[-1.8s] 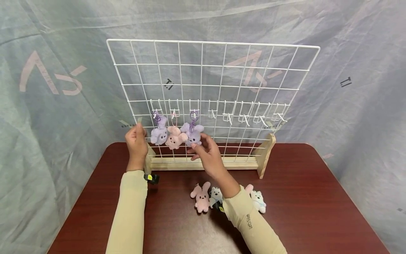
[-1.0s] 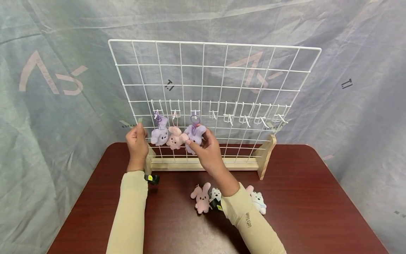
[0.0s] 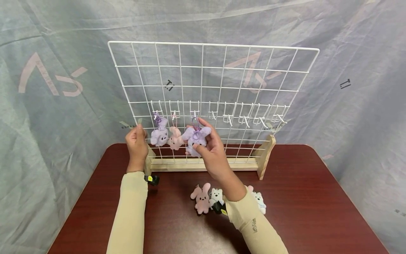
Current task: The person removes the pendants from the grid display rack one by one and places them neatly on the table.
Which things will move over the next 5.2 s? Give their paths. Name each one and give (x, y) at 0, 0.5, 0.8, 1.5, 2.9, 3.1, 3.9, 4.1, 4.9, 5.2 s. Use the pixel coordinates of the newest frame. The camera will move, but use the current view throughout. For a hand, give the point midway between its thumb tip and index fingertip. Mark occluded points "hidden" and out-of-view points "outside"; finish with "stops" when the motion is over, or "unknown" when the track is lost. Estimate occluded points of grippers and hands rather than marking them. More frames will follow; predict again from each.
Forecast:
purple plush bunny pendant: (195, 141) (196, 144) (197, 149) (201, 158) (196, 165) (191, 171) (187, 181) (188, 185) (187, 195) (186, 196)
right hand: (196, 132) (197, 137) (199, 140) (201, 142) (195, 155) (190, 162) (186, 174) (186, 176) (187, 187) (188, 189)

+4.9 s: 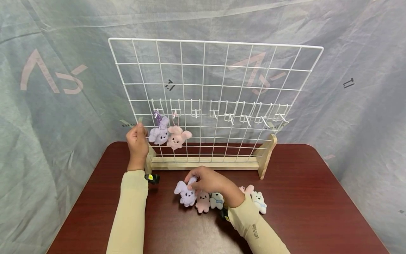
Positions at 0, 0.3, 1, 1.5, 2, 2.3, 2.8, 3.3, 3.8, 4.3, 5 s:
right hand: (188, 186) (188, 188) (188, 192) (188, 190) (188, 190) (190, 186) (191, 184) (190, 180) (189, 164) (184, 148) (174, 141)

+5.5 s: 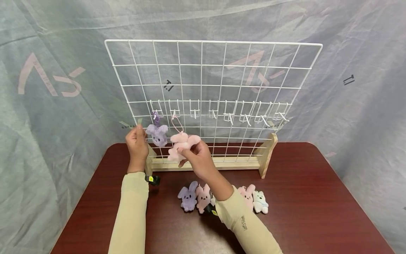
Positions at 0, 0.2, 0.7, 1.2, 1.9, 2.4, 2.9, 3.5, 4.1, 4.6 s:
pink plush bunny pendant: (181, 147) (182, 148) (181, 151) (182, 158) (183, 160) (181, 163) (179, 167) (177, 180) (173, 191) (171, 197)
right hand: (179, 146) (180, 143) (179, 147) (180, 156) (182, 160) (180, 151) (178, 161) (174, 169) (171, 181) (169, 186)

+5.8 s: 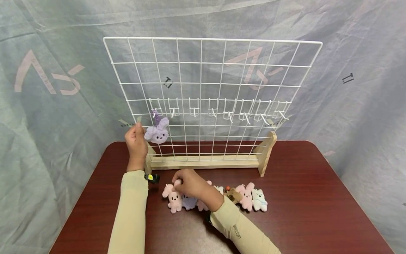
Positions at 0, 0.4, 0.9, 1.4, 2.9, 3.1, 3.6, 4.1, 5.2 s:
purple plush bunny pendant: (158, 133) (158, 133) (158, 133) (158, 133) (158, 133) (158, 133) (158, 134) (155, 137) (161, 143)
right hand: (173, 187) (174, 186) (174, 186) (173, 185) (167, 140) (166, 138) (162, 137) (158, 136) (164, 138)

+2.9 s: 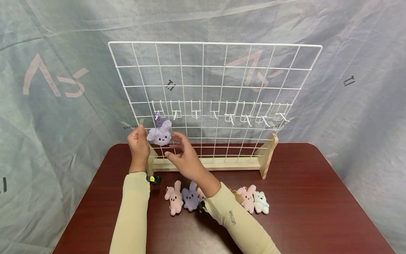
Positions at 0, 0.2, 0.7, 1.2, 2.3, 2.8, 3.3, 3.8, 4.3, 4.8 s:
purple plush bunny pendant: (161, 135) (161, 135) (160, 136) (157, 139) (163, 145) (167, 143) (166, 145) (165, 147) (166, 151) (164, 164)
right hand: (169, 142) (168, 140) (164, 138) (161, 138) (167, 139) (172, 138) (172, 142) (171, 144) (170, 148) (168, 161)

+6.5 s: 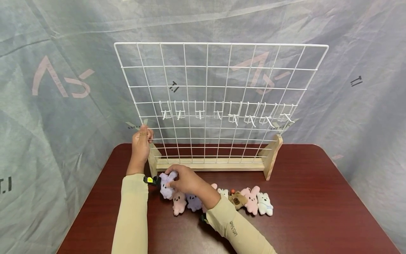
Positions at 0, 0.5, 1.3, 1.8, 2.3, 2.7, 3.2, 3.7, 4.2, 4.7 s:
purple plush bunny pendant: (167, 185) (165, 193) (165, 199) (164, 199) (162, 199) (163, 199) (164, 197) (164, 196) stops
right hand: (166, 180) (166, 187) (169, 194) (169, 194) (168, 192) (170, 194) (173, 195) (171, 191) (174, 189) (174, 187)

